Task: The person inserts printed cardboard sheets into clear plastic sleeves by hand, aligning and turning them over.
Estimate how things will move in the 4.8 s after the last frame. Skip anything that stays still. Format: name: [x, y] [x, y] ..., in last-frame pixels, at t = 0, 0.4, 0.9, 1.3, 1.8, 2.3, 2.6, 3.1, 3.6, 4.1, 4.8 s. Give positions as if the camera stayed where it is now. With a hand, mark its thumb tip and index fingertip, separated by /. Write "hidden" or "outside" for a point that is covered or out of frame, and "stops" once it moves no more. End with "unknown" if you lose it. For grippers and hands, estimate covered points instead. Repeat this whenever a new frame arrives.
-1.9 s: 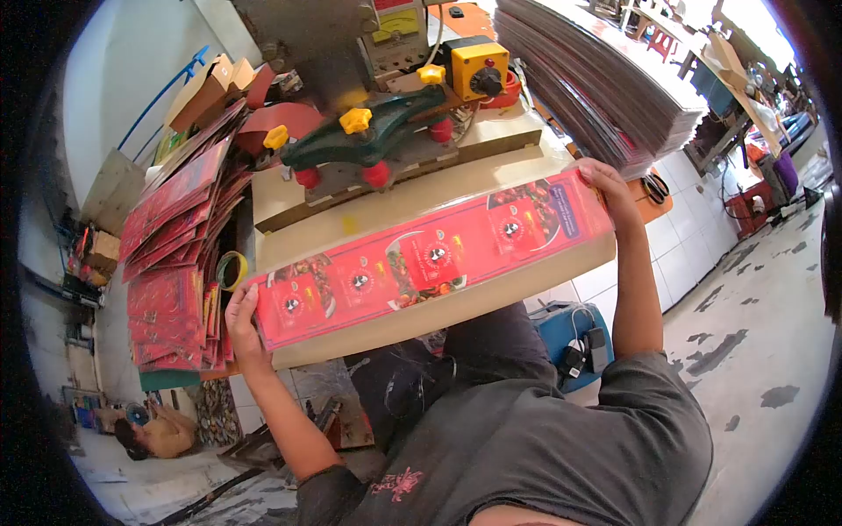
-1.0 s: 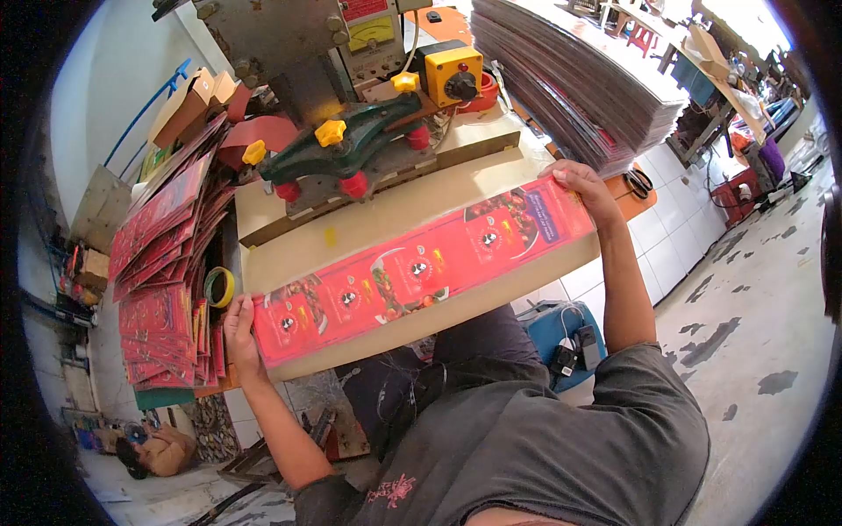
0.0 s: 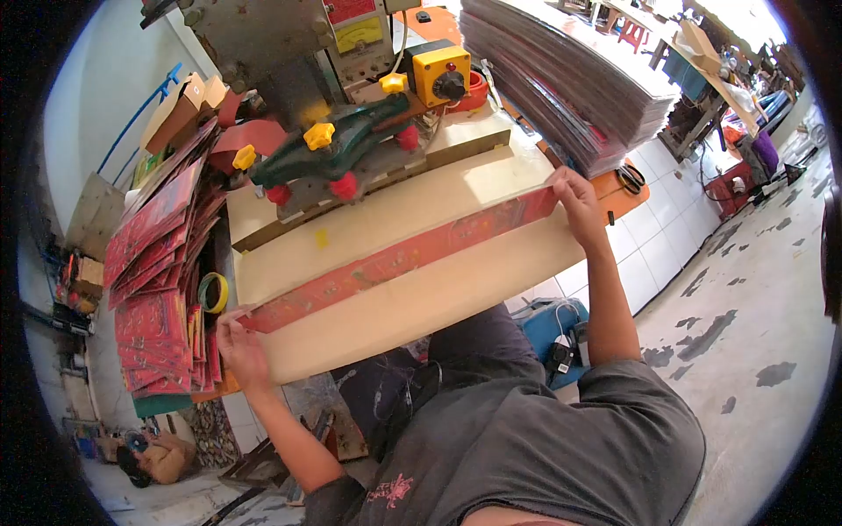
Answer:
red printed cardboard sheet in clear sleeve: [397, 259] [389, 249] [371, 218] stops
left hand: [227, 323]/[234, 320] [252, 305]/[245, 294] [251, 270]/[248, 263] stops
right hand: [553, 181]/[551, 191] [533, 198]/[537, 187] [501, 171]/[501, 161] stops

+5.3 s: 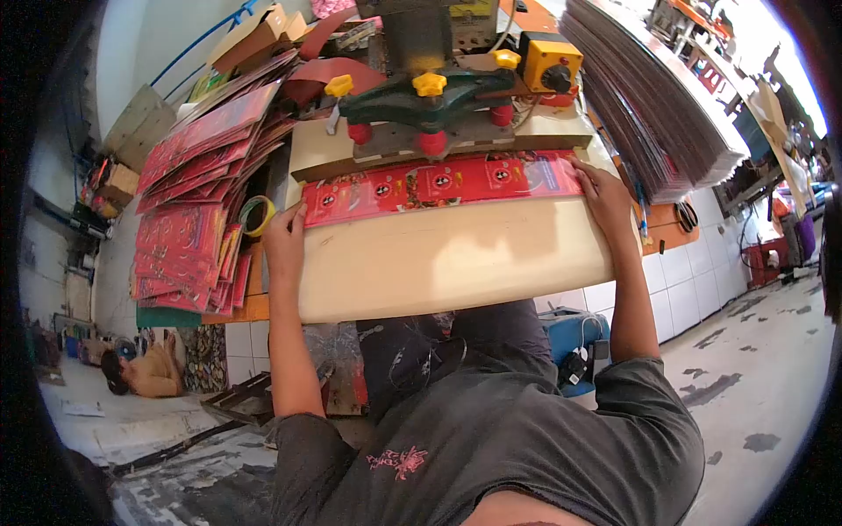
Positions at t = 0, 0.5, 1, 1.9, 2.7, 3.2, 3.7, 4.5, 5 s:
left hand: [302, 208]/[300, 202] [330, 252]/[319, 232] [330, 251]/[326, 235] [330, 252]/[328, 235] [326, 257]/[328, 242] [333, 257]/[334, 247] stops
right hand: [580, 174]/[577, 162] [569, 212]/[573, 196] [572, 210]/[572, 198] stops

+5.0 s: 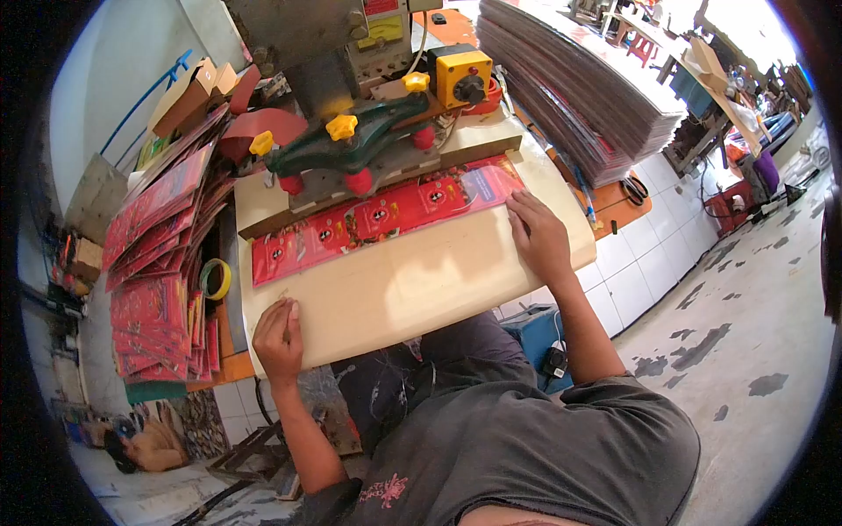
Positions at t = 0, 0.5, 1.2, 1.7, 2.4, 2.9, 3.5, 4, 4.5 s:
red printed cardboard sheet in clear sleeve: [379, 214] [379, 214] [379, 214] [380, 212] [379, 214] [377, 215] [380, 223] [379, 257] [398, 246]
left hand: [292, 310]/[290, 302] [292, 310]/[290, 302] [250, 268]/[238, 256] [259, 257]/[256, 250] [257, 256]/[251, 249] [257, 257]/[249, 248] [252, 270]/[242, 260] [231, 334]/[225, 316] [240, 327]/[233, 310]
right hand: [515, 215]/[512, 202] [516, 215]/[512, 200] [515, 172]/[519, 158] [505, 170]/[505, 164] [505, 167]/[506, 154] [509, 166]/[511, 146] [519, 168]/[523, 147] [538, 188]/[536, 182] [408, 217]/[403, 178]

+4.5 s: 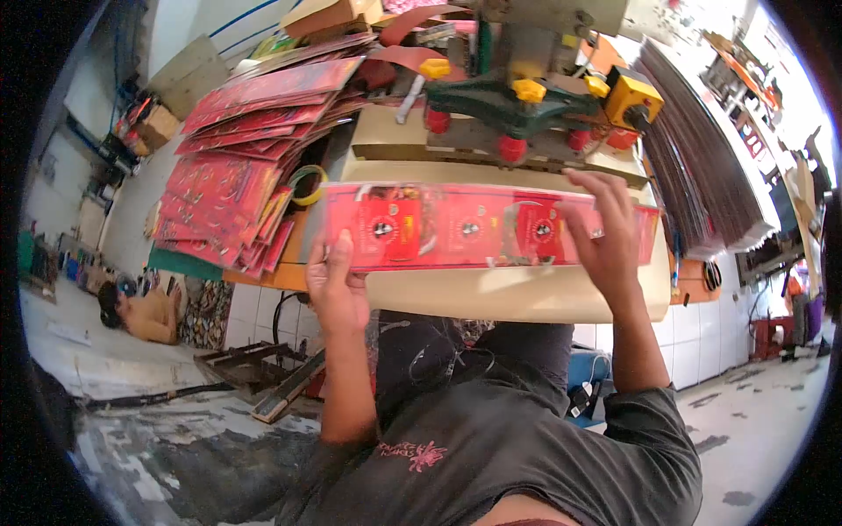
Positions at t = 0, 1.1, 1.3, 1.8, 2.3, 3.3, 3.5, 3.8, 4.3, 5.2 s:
red printed cardboard sheet in clear sleeve: [529, 230] [525, 235] [527, 234] [551, 212] [547, 212] [409, 268] [405, 261] [433, 262] [428, 271] [355, 263]
thin clear plastic strip: hidden hidden hidden hidden [476, 121] [682, 207] hidden hidden hidden [525, 356]
left hand: [340, 238]/[337, 218] [362, 230]/[355, 204] [365, 232]/[358, 205] [371, 224]/[364, 193] [359, 239]/[349, 208] [203, 298]/[192, 272] [196, 299]/[186, 273] [192, 302]/[179, 276] [194, 305]/[180, 278] [196, 301]/[195, 285]
right hand: [562, 208]/[575, 173] [366, 167]/[367, 153] [371, 167]/[376, 153] [384, 137]/[391, 127] [481, 49]/[484, 61] [712, 222]/[713, 215] [658, 225]/[659, 216] [586, 231]/[590, 219] [602, 234]/[601, 227] [572, 320]/[557, 306]

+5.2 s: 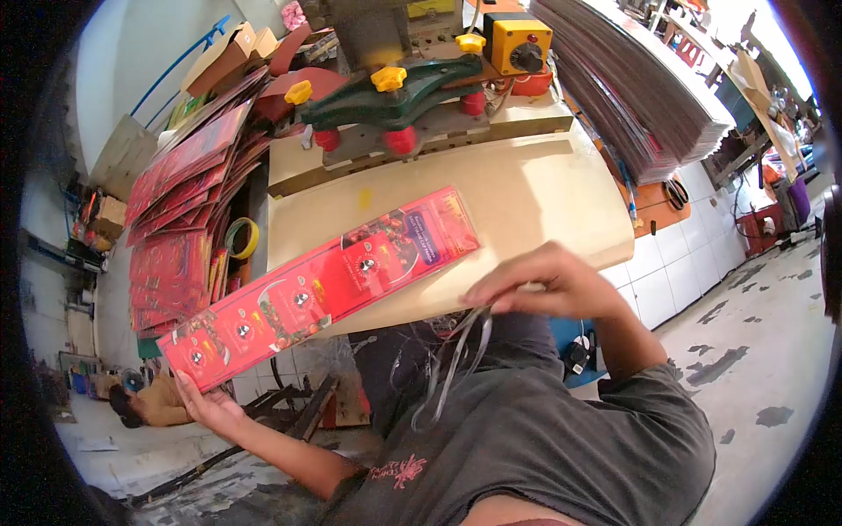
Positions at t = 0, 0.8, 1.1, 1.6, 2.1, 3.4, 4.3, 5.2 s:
red printed cardboard sheet in clear sleeve: [305, 297] [315, 292] [328, 283] [334, 282] [342, 272] [286, 310] [208, 295] [232, 285]
thin clear plastic strip: [458, 355] [393, 404] [382, 411] hidden hidden hidden hidden hidden
left hand: [179, 379]/[176, 365] [184, 378]/[180, 364] [193, 369]/[189, 355] [201, 365]/[198, 351] [207, 358]/[202, 343] [194, 267]/[190, 252] [224, 308]/[214, 286] [246, 304]/[238, 281]
right hand: [500, 303]/[478, 294] [412, 350]/[397, 330] [376, 391]/[362, 386] [408, 394]/[384, 368] [518, 216]/[524, 193] [479, 405]/[465, 398] [426, 286]/[435, 301] [461, 258]/[462, 274]

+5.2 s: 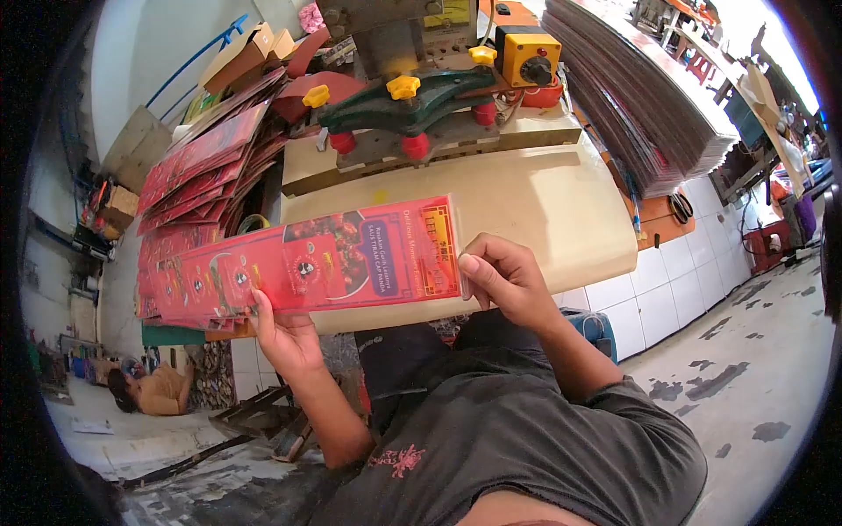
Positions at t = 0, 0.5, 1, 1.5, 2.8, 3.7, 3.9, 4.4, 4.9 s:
red printed cardboard sheet in clear sleeve: [245, 276] [254, 278] [262, 276] [244, 269] [282, 238] [264, 271] [281, 269] [303, 272] [335, 276]
left hand: [256, 296]/[249, 274] [265, 298]/[258, 275] [268, 296]/[264, 274] [259, 293]/[252, 276] [297, 260]/[291, 238] [280, 284]/[275, 264] [284, 285]/[285, 266] [305, 289]/[309, 268] [333, 292]/[338, 271]
right hand: [466, 260]/[467, 277] [470, 263]/[469, 275] [474, 281]/[470, 299] [424, 398]/[417, 397] [416, 405]/[391, 383] [478, 264]/[486, 289] [493, 246]/[502, 273] [529, 208]/[519, 227] [542, 212]/[532, 219]

